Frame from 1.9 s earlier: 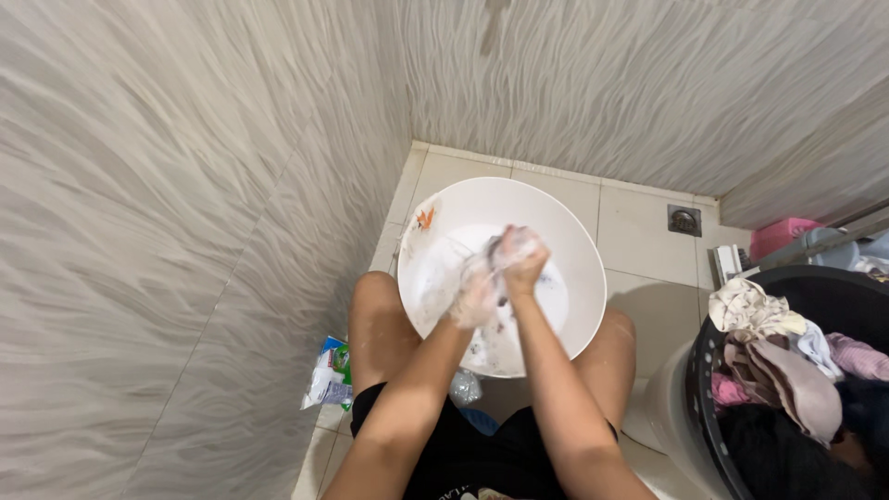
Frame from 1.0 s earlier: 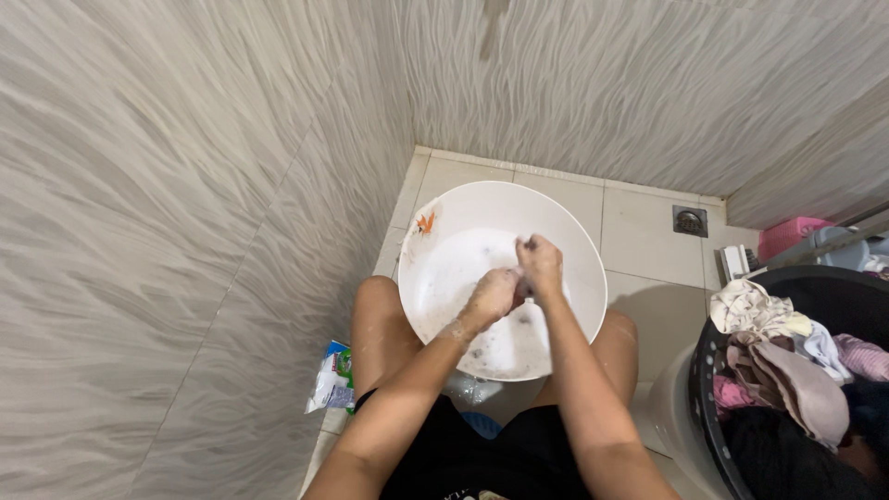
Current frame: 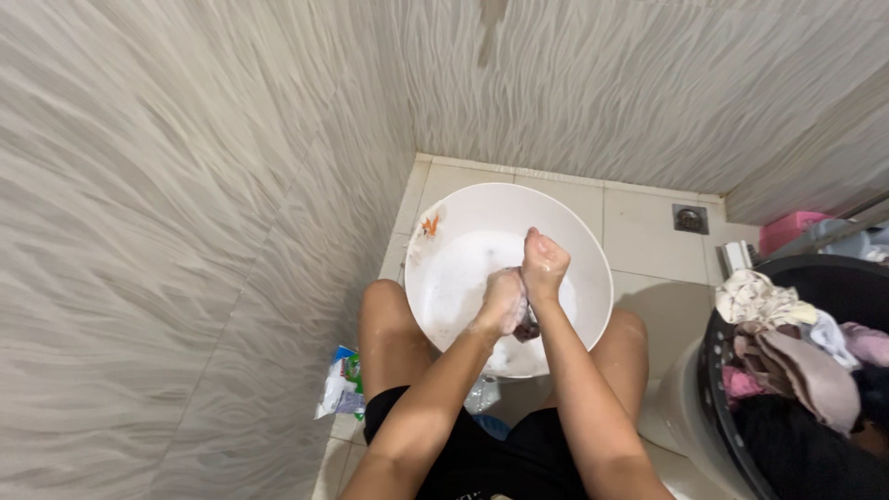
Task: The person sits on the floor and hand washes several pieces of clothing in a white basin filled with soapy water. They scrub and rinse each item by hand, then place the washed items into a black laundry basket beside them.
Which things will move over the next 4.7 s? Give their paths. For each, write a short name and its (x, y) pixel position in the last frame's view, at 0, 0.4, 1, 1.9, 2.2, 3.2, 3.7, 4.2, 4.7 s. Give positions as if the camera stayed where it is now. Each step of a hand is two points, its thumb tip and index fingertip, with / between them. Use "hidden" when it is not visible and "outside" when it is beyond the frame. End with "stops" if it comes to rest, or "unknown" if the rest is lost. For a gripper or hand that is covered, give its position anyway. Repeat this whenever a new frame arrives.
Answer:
reddish-brown underwear: (525, 308) (514, 323) (451, 260) (472, 283) (482, 280) (481, 266) (493, 269) (503, 301) (523, 305)
left hand: (515, 271)/(522, 279) (508, 302)/(519, 308) (484, 284)/(479, 285) (500, 263)/(511, 268) (482, 258)/(507, 271) (478, 247)/(489, 252) (499, 267)/(507, 273) (498, 272)/(499, 282) (518, 284)/(527, 288)
right hand: (525, 237)/(520, 254) (534, 245)/(531, 247) (512, 282)/(513, 283) (483, 249)/(478, 258) (494, 260)/(494, 263) (477, 268)/(481, 248) (487, 253)/(495, 254) (515, 265)/(513, 283) (508, 266)/(506, 265)

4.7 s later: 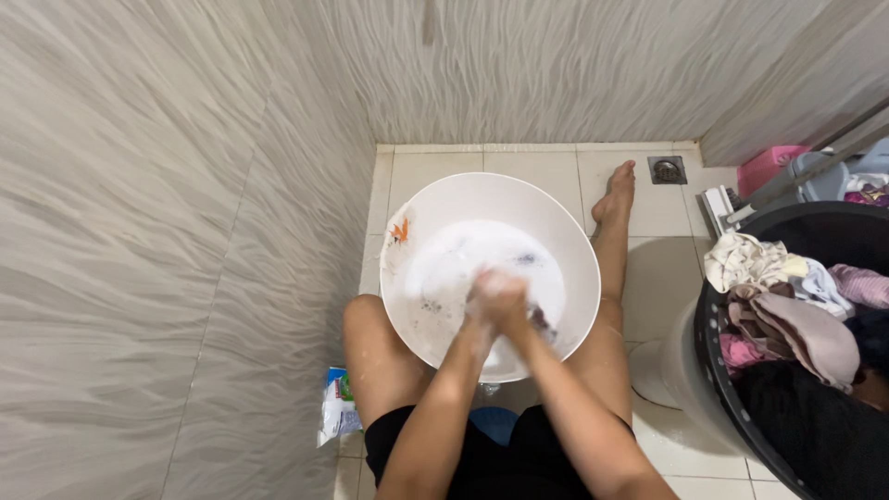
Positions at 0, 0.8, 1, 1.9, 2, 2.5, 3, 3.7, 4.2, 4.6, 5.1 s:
reddish-brown underwear: (511, 308) (510, 296) (495, 302) (487, 326) (500, 317) (521, 317) (508, 281) (493, 273) (471, 239) (449, 311) (504, 308)
left hand: (504, 285)/(514, 286) (445, 280)/(462, 285) (510, 308)/(494, 275) (502, 305)/(495, 306) (485, 299)/(478, 306) (538, 304)/(544, 312) (531, 233)/(540, 242) (488, 265)/(499, 263) (427, 226)/(426, 204) (517, 336)/(509, 334) (450, 282)/(474, 280)
right hand: (489, 272)/(487, 272) (577, 285)/(572, 286) (505, 279)/(502, 279) (489, 275)/(501, 294) (513, 286)/(523, 300) (505, 244)/(511, 264) (505, 305)/(497, 280) (487, 270)/(491, 255) (525, 253)/(523, 245) (513, 289)/(511, 290) (568, 296)/(550, 289)

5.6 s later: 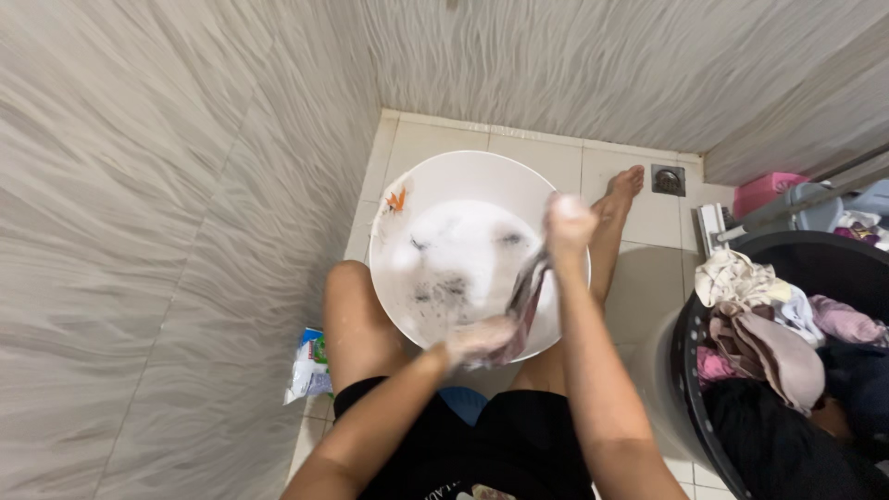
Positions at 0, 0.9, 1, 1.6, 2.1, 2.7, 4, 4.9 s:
reddish-brown underwear: (525, 299) (461, 231) (469, 259) (492, 285) (495, 291) (513, 275) (485, 306) (498, 270)
left hand: (513, 340)/(521, 335) (428, 219)/(454, 210) (461, 237)/(477, 232) (497, 268)/(495, 266) (483, 254)/(495, 274) (498, 273)/(510, 277) (492, 271)/(505, 287) (455, 286)/(437, 283)
right hand: (555, 194)/(554, 217) (496, 260)/(497, 228) (465, 255)/(471, 236) (481, 234)/(474, 243) (510, 254)/(506, 258) (522, 228)/(522, 236) (455, 300)/(466, 304) (546, 202)/(546, 218)

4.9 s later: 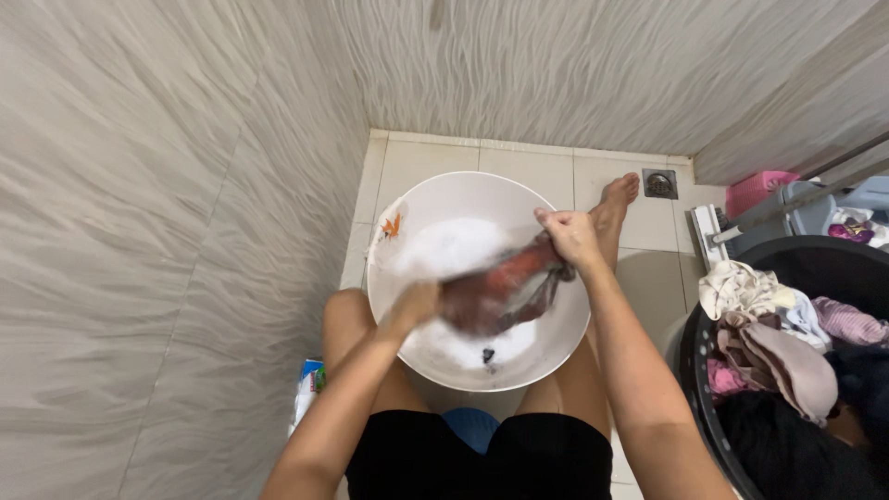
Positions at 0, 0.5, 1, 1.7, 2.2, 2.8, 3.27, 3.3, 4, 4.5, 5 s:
reddish-brown underwear: (497, 289) (444, 303) (480, 266) (510, 306) (497, 303) (510, 316) (499, 307) (496, 304) (503, 312) (449, 281) (458, 314)
left hand: (454, 308)/(436, 305) (535, 325)/(536, 326) (478, 283)/(456, 256) (512, 293)/(515, 293) (495, 281)/(504, 282) (511, 303)/(513, 324) (455, 286)/(456, 298) (447, 281)/(454, 293) (480, 333)/(472, 351) (463, 294)/(451, 285) (475, 347)/(467, 346)
right hand: (541, 218)/(542, 233) (507, 311)/(490, 291) (486, 273)/(491, 248) (494, 245)/(494, 269) (504, 279)/(499, 284) (530, 243)/(530, 256) (559, 277)/(564, 293) (572, 277)/(574, 295) (574, 198)/(565, 206) (484, 286)/(492, 293) (474, 359)/(466, 354)

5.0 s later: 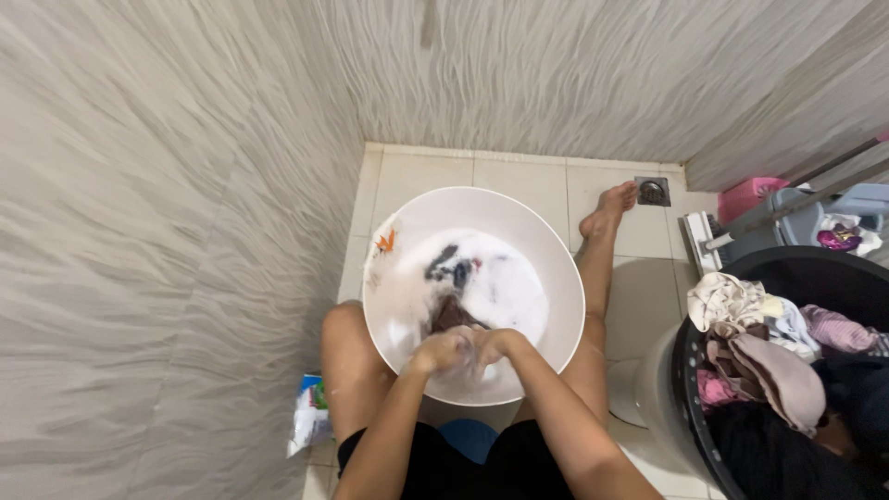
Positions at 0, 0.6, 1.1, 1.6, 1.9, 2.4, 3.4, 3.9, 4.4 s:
reddish-brown underwear: (454, 325) (443, 298) (484, 287) (472, 294) (548, 269) (792, 311) stops
dark blue-purple underwear: hidden hidden hidden hidden hidden hidden (496, 333) (445, 297) (472, 291)
left hand: (471, 359)/(463, 358) (430, 277)/(441, 272) (505, 284)/(496, 276) (477, 269)/(483, 286) (542, 267)/(516, 241) (618, 317)/(615, 310) (441, 323)/(434, 321) (433, 283)/(449, 283) (483, 295)/(484, 293)
right hand: (470, 371)/(463, 366) (453, 320)/(459, 280) (464, 308)/(472, 279) (456, 309)/(461, 301) (543, 302)/(553, 283) (776, 336)/(882, 362) (447, 303)/(448, 302) (439, 289)/(435, 287) (465, 245)/(465, 260)

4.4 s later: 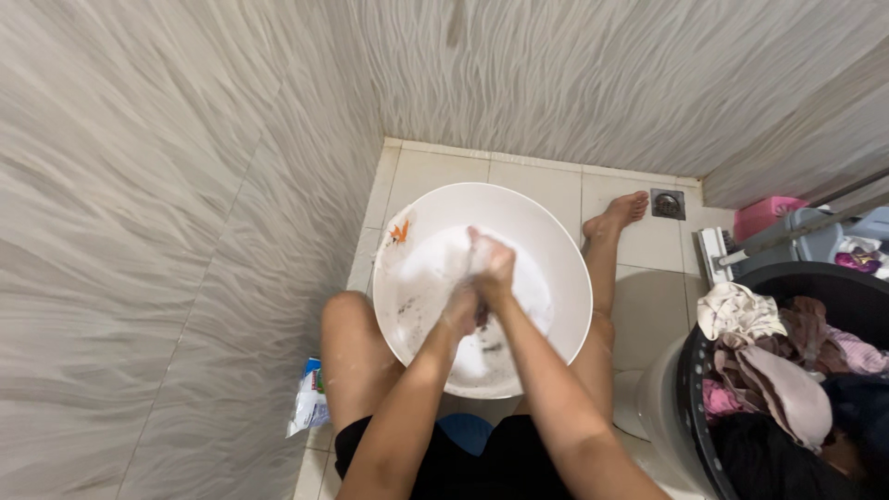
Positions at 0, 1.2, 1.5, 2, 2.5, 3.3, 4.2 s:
dark blue-purple underwear: (481, 285) (452, 268) (478, 293) (487, 271) (442, 305) (466, 292) (459, 331)
left hand: (491, 290)/(491, 288) (453, 260)/(467, 262) (465, 265)/(475, 272) (432, 264)/(441, 265) (452, 348)/(446, 351) (478, 269)/(489, 278) (476, 302)/(472, 292)
right hand: (477, 239)/(476, 253) (443, 253)/(448, 271) (451, 277)/(457, 283) (534, 248)/(538, 256) (521, 275)/(524, 280) (451, 283)/(456, 278) (469, 272)/(458, 291)

